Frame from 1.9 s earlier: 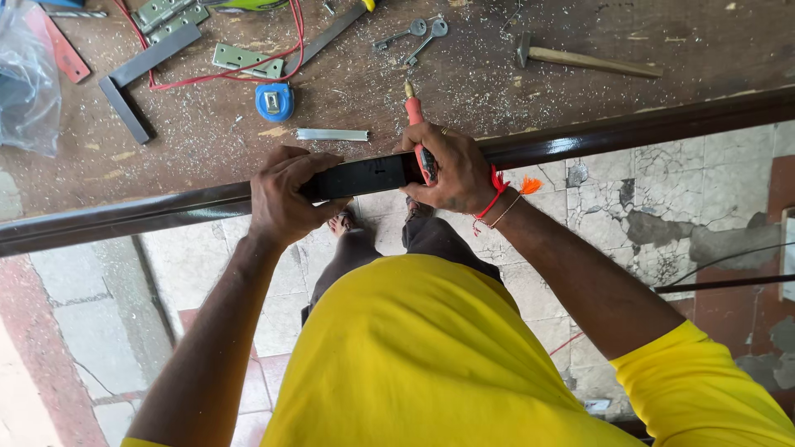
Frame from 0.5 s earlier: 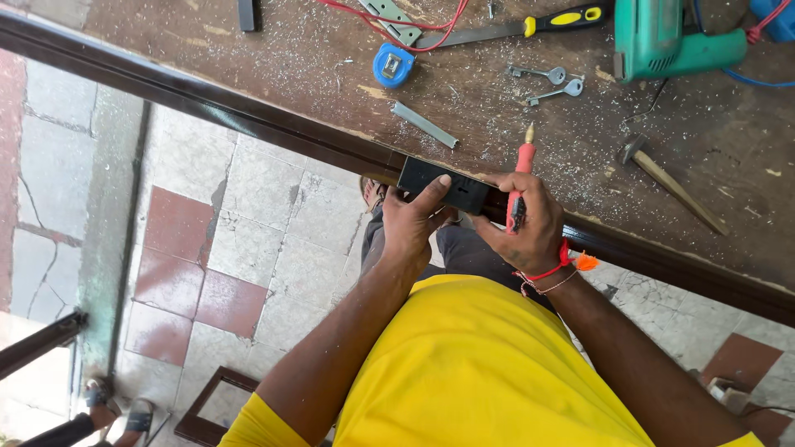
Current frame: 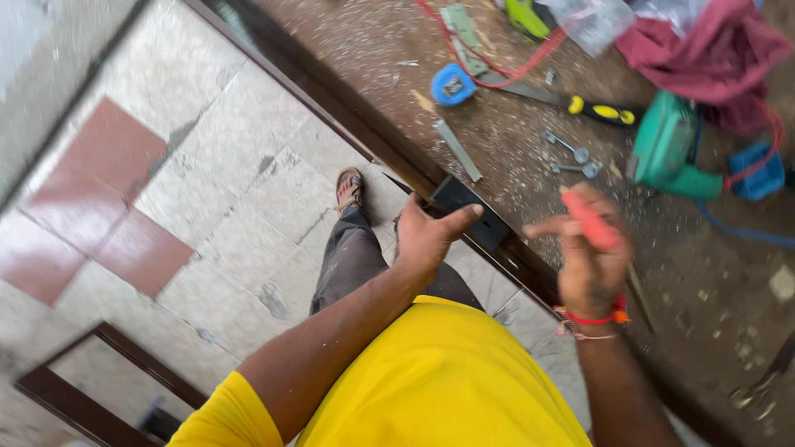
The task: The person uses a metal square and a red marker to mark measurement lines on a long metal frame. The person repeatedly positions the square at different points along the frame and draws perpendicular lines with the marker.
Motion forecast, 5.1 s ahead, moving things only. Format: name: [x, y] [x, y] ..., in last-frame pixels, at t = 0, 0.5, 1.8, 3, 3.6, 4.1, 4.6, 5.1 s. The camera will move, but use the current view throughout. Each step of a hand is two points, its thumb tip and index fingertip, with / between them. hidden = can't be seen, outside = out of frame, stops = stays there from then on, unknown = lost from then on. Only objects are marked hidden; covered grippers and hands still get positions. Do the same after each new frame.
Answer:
red marker with brass tip: [589, 219] [489, 142] [481, 136] [507, 126] [469, 128] [501, 203] [605, 204] [580, 213]
black rectangular lock body: [471, 212] [489, 208] [494, 206] [491, 202] [492, 203] [475, 197] [582, 188] [616, 216]
left hand: [476, 208]/[452, 191] [492, 208]/[454, 193] [498, 207]/[456, 192] [493, 203]/[455, 194] [495, 203]/[455, 186] [489, 198]/[457, 177] [319, 248]/[318, 239] [292, 283]/[282, 282]
right hand: [573, 229]/[570, 203] [457, 170]/[461, 167] [447, 153]/[469, 152] [464, 129]/[477, 136] [439, 148]/[464, 143] [471, 226]/[479, 187] [576, 209]/[600, 186] [562, 196]/[567, 181]

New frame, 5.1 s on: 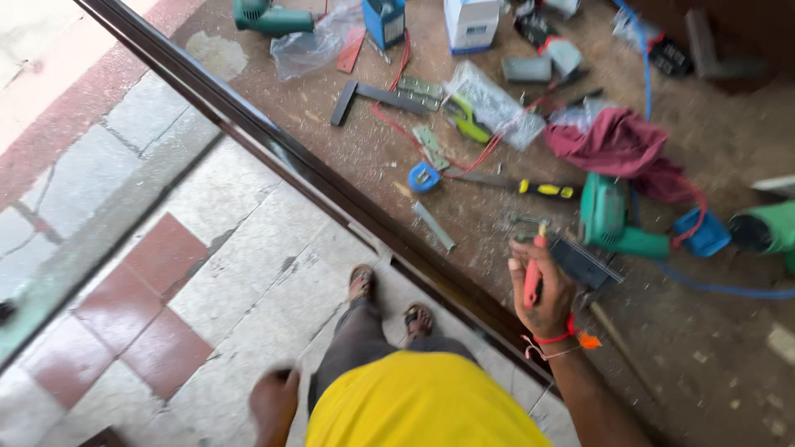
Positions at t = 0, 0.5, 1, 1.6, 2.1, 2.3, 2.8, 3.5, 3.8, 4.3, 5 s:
red marker with brass tip: [535, 267] [539, 321] [536, 320] [534, 315] [532, 317] [531, 317] [531, 324] [503, 356] [476, 355] [479, 358] [496, 361]
dark metal try square: [364, 92] [371, 99] [364, 100] [438, 292] [460, 298] [463, 302] [467, 300] [467, 298] stops
left hand: [301, 361]/[293, 362] [366, 128]/[352, 106] [355, 108]/[346, 106] [401, 294]/[427, 297] [425, 311]/[446, 296] [427, 313]/[448, 299] [427, 316]/[453, 301] [417, 310]/[451, 301] [427, 305]/[452, 302] [428, 308]/[453, 304] [431, 313]/[453, 305]
right hand: [517, 254]/[519, 242] [528, 300]/[537, 296] [527, 295]/[541, 297] [529, 283]/[542, 289] [526, 289]/[540, 293] [525, 293]/[539, 297] [527, 298]/[545, 299] [487, 325]/[498, 319] [466, 317]/[473, 322] [472, 322]/[483, 320] [478, 328]/[484, 326]

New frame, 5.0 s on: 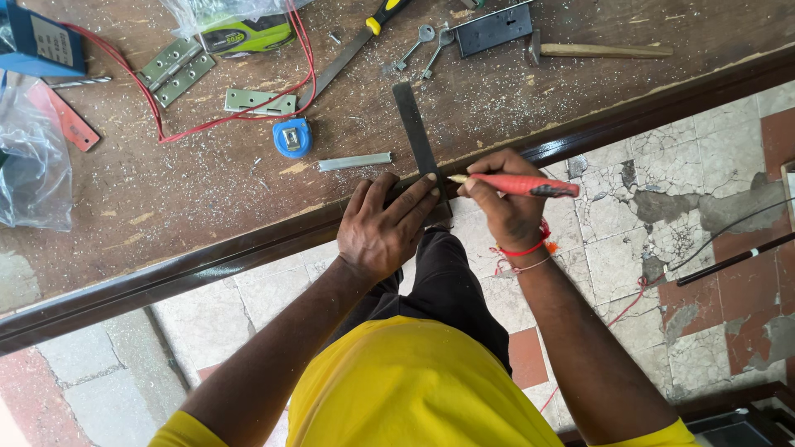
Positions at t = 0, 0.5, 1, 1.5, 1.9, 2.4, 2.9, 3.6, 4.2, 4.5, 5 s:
red marker with brass tip: [515, 185] [540, 169] [543, 159] [524, 174] [524, 189] [516, 183] [507, 184] [501, 184] [503, 191] [506, 195] [500, 213]
right hand: [474, 179]/[476, 172] [502, 165]/[500, 153] [504, 161]/[503, 154] [481, 175]/[486, 162] [482, 173]/[483, 170] [473, 172]/[476, 172] [464, 178]/[466, 172] [458, 174]/[464, 169] [459, 184]/[467, 181] [463, 188]/[469, 184] [461, 199]/[468, 195]

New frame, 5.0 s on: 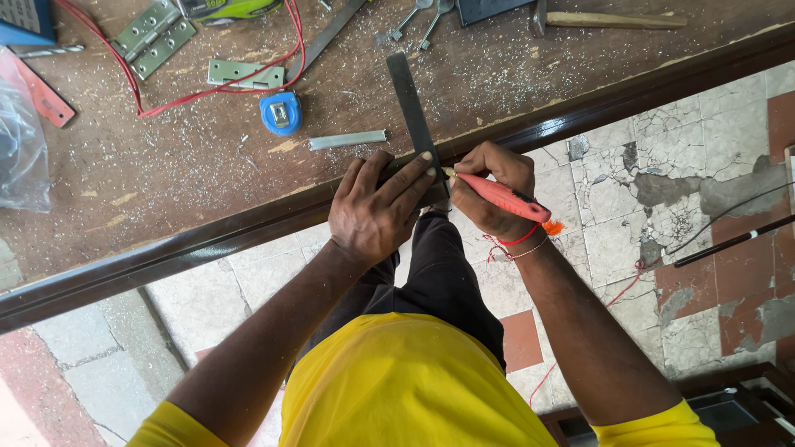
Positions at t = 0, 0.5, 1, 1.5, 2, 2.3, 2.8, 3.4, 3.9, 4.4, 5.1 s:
red marker with brass tip: [499, 195] [500, 187] [537, 144] [538, 137] [540, 136] [542, 137] [542, 136] [415, 200] [416, 188] [417, 188] [420, 198]
dark metal try square: [430, 163] [427, 160] [417, 159] [322, 188] [343, 185] stops
left hand: [429, 199]/[431, 169] [421, 193]/[429, 165] [409, 188]/[419, 168] [324, 226]/[324, 202] [345, 222]/[345, 193] [346, 217]/[344, 193] [345, 220]/[345, 192] [342, 226]/[344, 193] [344, 220]/[347, 193] stops
right hand: [458, 180]/[466, 176] [456, 173]/[466, 169] [492, 134]/[493, 132] [495, 126]/[495, 127] [497, 125]/[497, 129] [499, 125]/[498, 129] [498, 126]/[499, 129] [376, 189]/[381, 181] [375, 183]/[382, 178] [376, 181]/[385, 179] [380, 190]/[385, 186]

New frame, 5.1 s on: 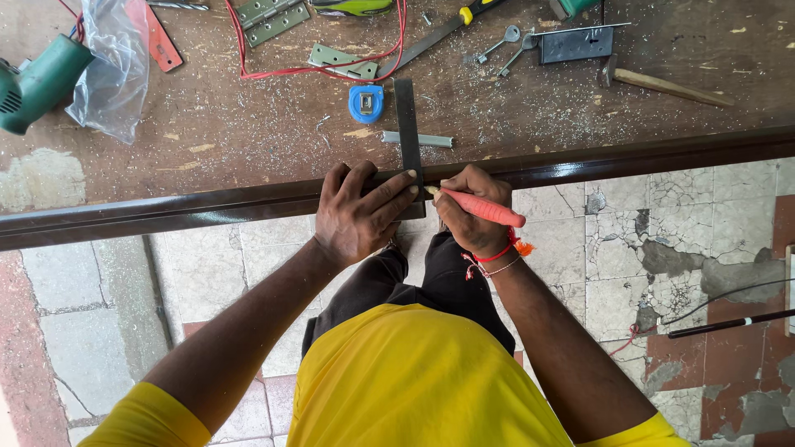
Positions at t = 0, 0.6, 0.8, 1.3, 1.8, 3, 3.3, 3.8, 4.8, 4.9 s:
red marker with brass tip: [477, 206] [472, 224] [477, 219] [475, 220] [477, 198] [474, 195] [482, 192] [596, 177] [572, 179] [573, 178]
dark metal try square: [414, 181] [412, 182] [411, 182] [411, 182] [411, 181] [413, 181] [412, 180] [422, 181] [473, 176] [472, 177]
left hand: [401, 211]/[415, 187] [400, 217]/[413, 188] [399, 219]/[413, 188] [400, 215]/[413, 188] [397, 219]/[414, 188] [400, 213]/[413, 187] [400, 214]/[414, 185] [410, 213]/[426, 189] [455, 205]/[472, 185] [456, 204]/[473, 185]
right hand: [442, 191]/[447, 189] [441, 207]/[448, 204] [441, 202]/[448, 200] [441, 204]/[448, 200] [440, 187]/[448, 183] [436, 182]/[446, 180] [448, 180]/[454, 177] [557, 156]/[556, 145] [526, 169]/[527, 169] [526, 169]/[526, 169]

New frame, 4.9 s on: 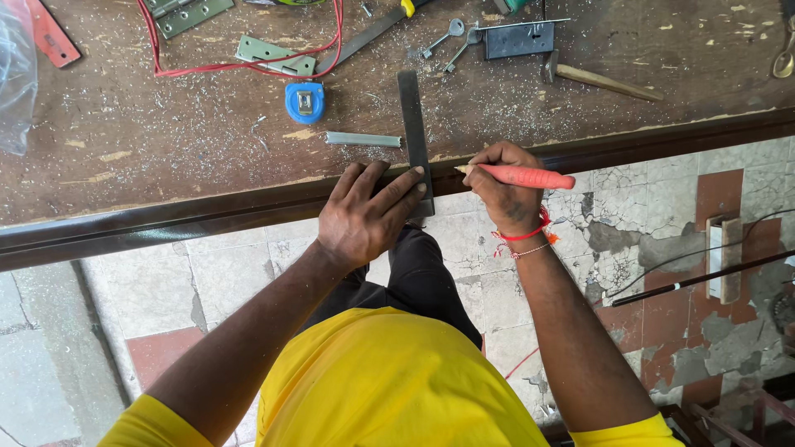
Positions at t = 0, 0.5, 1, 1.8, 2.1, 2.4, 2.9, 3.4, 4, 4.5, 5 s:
red marker with brass tip: [518, 176] [520, 174] [514, 183] [514, 184] [519, 199] [512, 196] [513, 200] [512, 207] [536, 174] [522, 166] [524, 116]
dark metal try square: [420, 178] [422, 178] [421, 177] [420, 177] [422, 177] [421, 178] [421, 178] [420, 178] [389, 150] [164, 91] [168, 78]
left hand: [405, 207]/[421, 186] [407, 207]/[422, 185] [407, 207]/[421, 186] [403, 208]/[421, 187] [405, 204]/[421, 185] [406, 203]/[421, 185] [406, 208]/[423, 186] [408, 209]/[422, 186] [381, 163]/[380, 152] [179, 101]/[173, 95] [218, 184]/[132, 186]
right hand: [473, 168]/[474, 168] [473, 170]/[474, 166] [470, 177]/[473, 178] [472, 179]/[476, 176] [477, 179]/[481, 173] [469, 182]/[473, 179] [472, 180]/[475, 179] [469, 187]/[474, 188] [484, 154]/[486, 153] [475, 143]/[470, 134] [486, 129]/[467, 121]

